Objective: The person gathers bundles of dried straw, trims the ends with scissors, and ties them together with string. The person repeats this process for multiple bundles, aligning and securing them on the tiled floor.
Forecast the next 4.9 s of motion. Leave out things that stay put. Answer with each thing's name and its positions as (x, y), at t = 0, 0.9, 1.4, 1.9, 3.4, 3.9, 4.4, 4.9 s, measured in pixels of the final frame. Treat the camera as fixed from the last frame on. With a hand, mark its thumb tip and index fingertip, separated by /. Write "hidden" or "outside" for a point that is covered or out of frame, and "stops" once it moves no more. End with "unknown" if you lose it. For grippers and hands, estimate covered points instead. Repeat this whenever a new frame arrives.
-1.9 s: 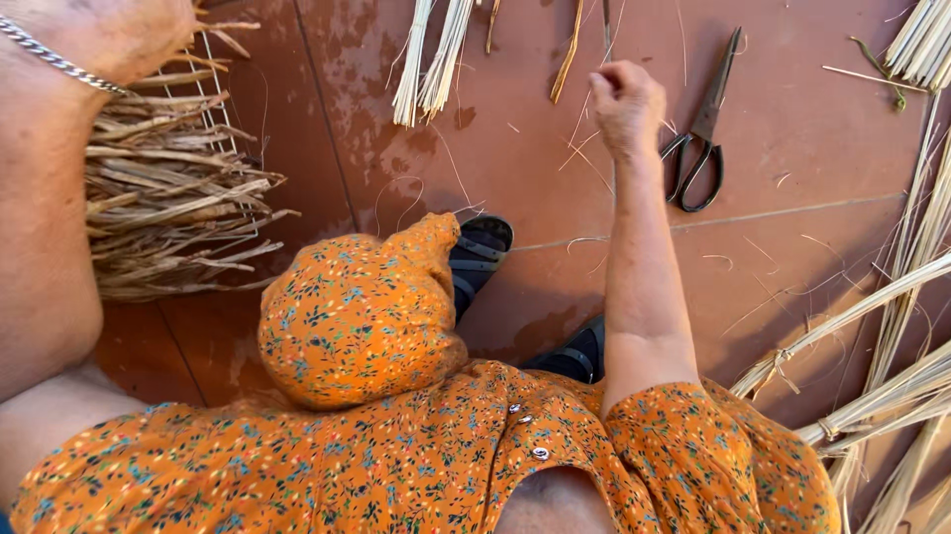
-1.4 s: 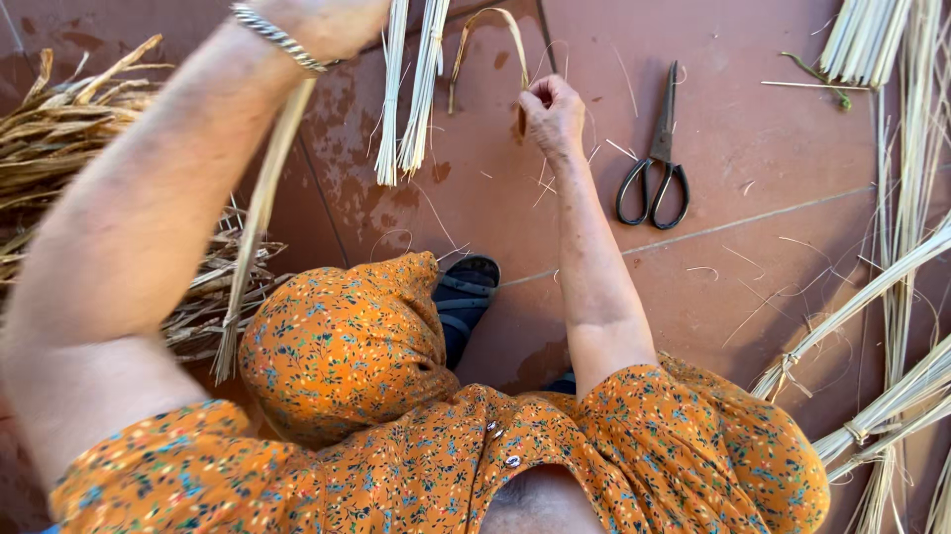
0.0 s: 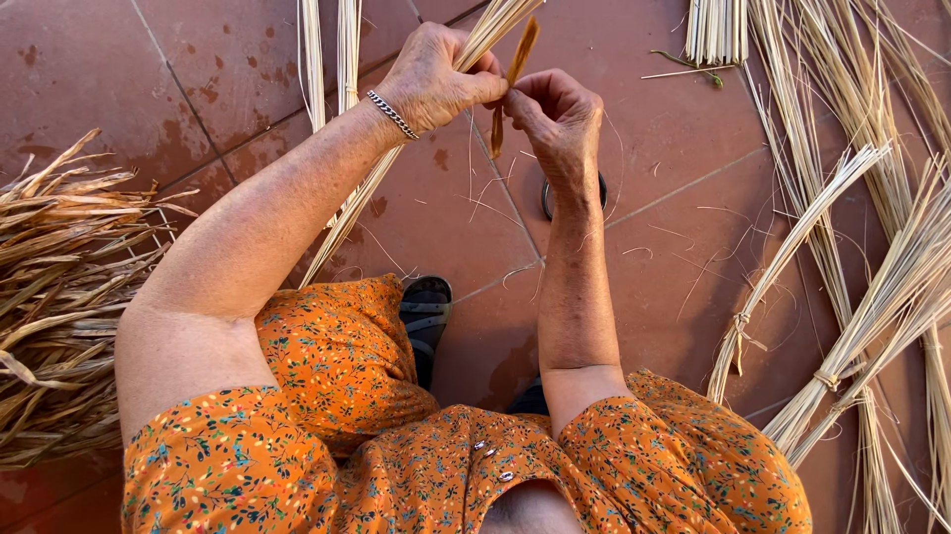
long pale straw bundle: (423, 111) hidden hidden (259, 185) hidden hidden (477, 149) (524, 137)
brown fibre tying strip: (513, 77) (527, 77) (556, 122) (697, 115) hidden hidden (550, 86) (555, 105)
left hand: (497, 88)/(491, 86) (374, 25)/(372, 29) unknown
right hand: (508, 86)/(512, 89) (650, 91)/(641, 96) (802, 181)/(785, 182) (715, 101)/(715, 105) unknown

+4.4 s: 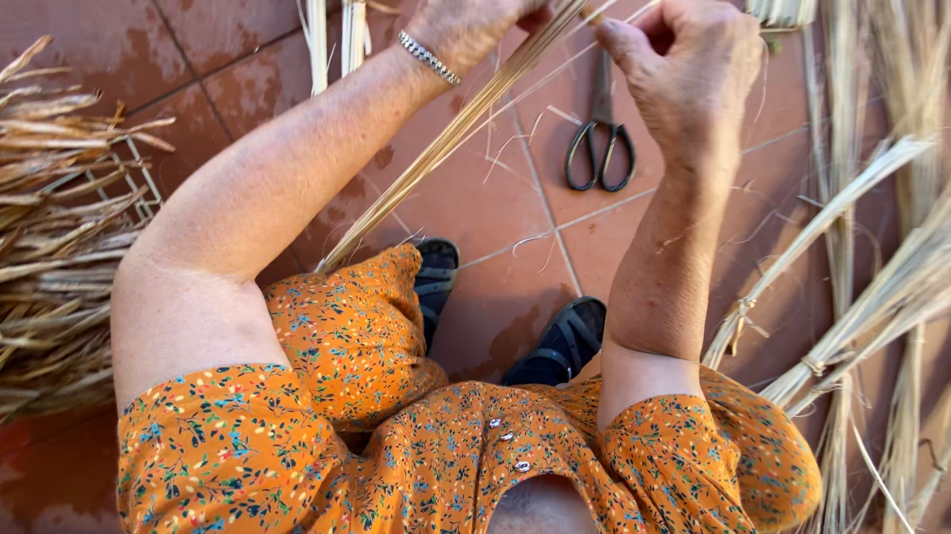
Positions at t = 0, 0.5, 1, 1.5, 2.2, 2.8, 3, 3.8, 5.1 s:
black metal scissors: (602, 119) (602, 119) (602, 119) (602, 119) (602, 119) (602, 119) (602, 119) (602, 119) outside
long pale straw bundle: (498, 86) (557, 75) (551, 72) (554, 51) (538, 35) (520, 39) (515, 51) (502, 19) outside
brown fibre tying strip: (597, 12) (602, 37) (594, 59) (567, 7) (534, 43) (512, 42) (503, 41) (494, 23) outside
left hand: outside (590, 34)/outside (584, 28)/(595, 25) outside (531, 35)/(535, 13) (537, 19)/outside (531, 10)/(529, 5) (500, 34)/(525, 11) outside
right hand: (612, 27)/(633, 43) (617, 38)/(627, 13) outside/(602, 1) (579, 17)/(596, 0) (542, 39)/(547, 40) (555, 13)/(549, 6) (574, 18)/(577, 22) (553, 19)/(552, 7) outside/(610, 17)

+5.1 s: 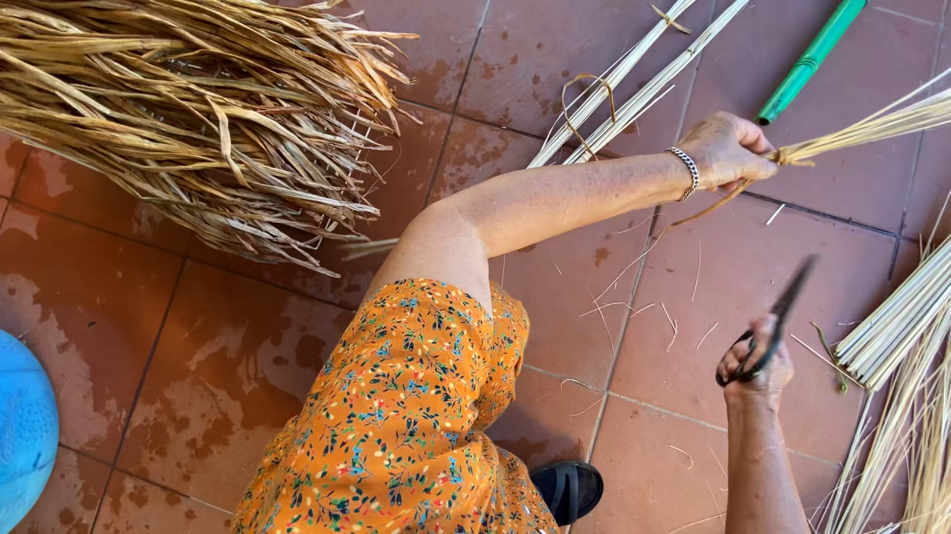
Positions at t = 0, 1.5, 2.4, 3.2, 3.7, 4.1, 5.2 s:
black metal scissors: (773, 323) (677, 295) (645, 331) stops
long pale straw bundle: (773, 156) (716, 175) (702, 270) (697, 322) (786, 340) (682, 241) (487, 176)
brown fibre tying strip: (773, 159) (733, 178) (744, 265) (723, 321) (837, 328) hidden hidden
left hand: (784, 172)/(778, 166) (735, 171)/(720, 183) (732, 265)/(731, 259) (714, 311)/(706, 310) (527, 357)/(547, 331) (490, 289)/(489, 296) (522, 139)/(522, 136)
right hand: (767, 317)/(756, 328) (697, 301)/(650, 276) (639, 337)/(658, 350) (767, 333)/(746, 333) (899, 354)/(880, 343) (934, 268)/(929, 253) (610, 266)/(608, 265)

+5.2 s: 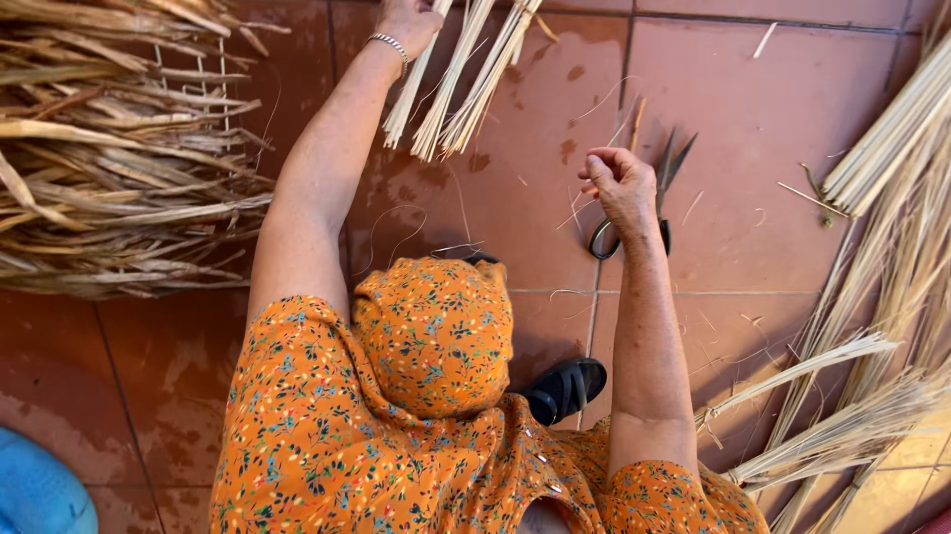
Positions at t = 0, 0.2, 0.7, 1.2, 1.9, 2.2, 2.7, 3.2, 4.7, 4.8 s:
black metal scissors: (657, 200) (657, 200) (657, 200) (645, 206) (643, 212) (649, 213) (510, 179) (466, 157) (545, 112) (539, 106)
tied pale straw bundle: (453, 74) (453, 74) (453, 74) (453, 74) (428, 103) (426, 108) (427, 101) (429, 99) (481, 124) (484, 124)
right hand: (593, 160)/(590, 155) (583, 164)/(580, 161) (597, 204)/(594, 198) (615, 235)/(636, 231) (619, 241)/(647, 236) (631, 242)/(663, 230) (529, 186)/(499, 189) (479, 143)/(459, 171) (517, 108)/(548, 88) (512, 108)/(540, 85)

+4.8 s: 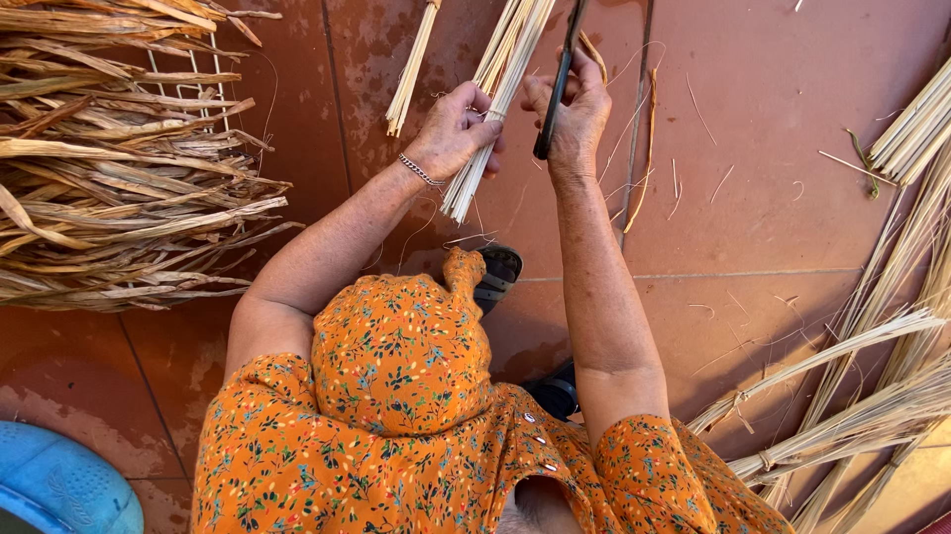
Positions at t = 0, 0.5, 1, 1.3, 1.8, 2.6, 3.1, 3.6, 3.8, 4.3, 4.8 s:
black metal scissors: (562, 77) (583, 86) (588, 83) (600, 74) (613, 85) (508, 181) (503, 197) (523, 175) (525, 163) (529, 79) (626, 105)
tied pale straw bundle: (502, 101) (500, 104) (499, 106) (502, 100) (485, 102) (468, 98) (475, 94) (443, 92) (449, 98) (477, 102) (436, 104)
left hand: (497, 121)/(490, 113) (493, 126)/(487, 118) (492, 123)/(489, 120) (494, 120)/(501, 118) (493, 115)/(491, 117) (477, 98)/(476, 103) (481, 101)/(483, 105) (443, 87)/(453, 82) (459, 98)/(454, 98) (478, 133)/(468, 125) (431, 98)/(449, 114)
right hand: (531, 81)/(562, 53) (548, 84)/(575, 66) (557, 85)/(586, 62) (567, 82)/(597, 55) (569, 103)/(599, 83) (502, 206)/(498, 197) (497, 214)/(488, 210) (516, 193)/(512, 183) (498, 183)/(507, 168) (499, 99)/(526, 68) (584, 127)/(613, 115)

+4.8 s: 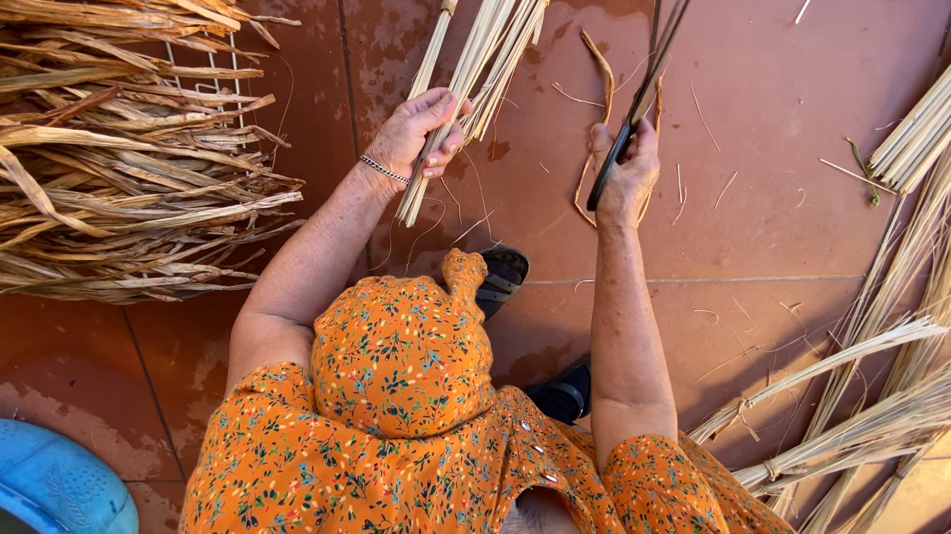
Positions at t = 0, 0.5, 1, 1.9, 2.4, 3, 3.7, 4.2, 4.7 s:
black metal scissors: (639, 107) (575, 141) (576, 156) (575, 148) (566, 153) (516, 139) (520, 110) (646, 139) (635, 175)
long pale straw bundle: (432, 52) (432, 52) (432, 52) (432, 52) (432, 52) (432, 52) (432, 52) (471, 10) outside
tied pale straw bundle: (455, 101) (422, 91) (465, 33) (465, 33) (465, 33) (465, 33) (465, 33) (474, 15) outside
tied pale straw bundle: (505, 62) (505, 62) (510, 63) (484, 61) (461, 75) (475, 73) (484, 68) (496, 45) outside
left hand: (449, 95)/(465, 112) (441, 74)/(442, 84) (502, 90)/(479, 72) (504, 76)/(473, 35) (448, 54)/(456, 68) (455, 49)/(457, 64) (455, 59)/(462, 77) (477, 95)/(456, 70) (438, 44)/(438, 43)
right hand: (597, 128)/(625, 117) (551, 159)/(570, 148) (553, 183)/(569, 167) (548, 174)/(562, 159) (540, 177)/(555, 164) (532, 140)/(501, 154) (531, 105)/(501, 129) (614, 158)/(626, 156) (607, 187)/(617, 186)

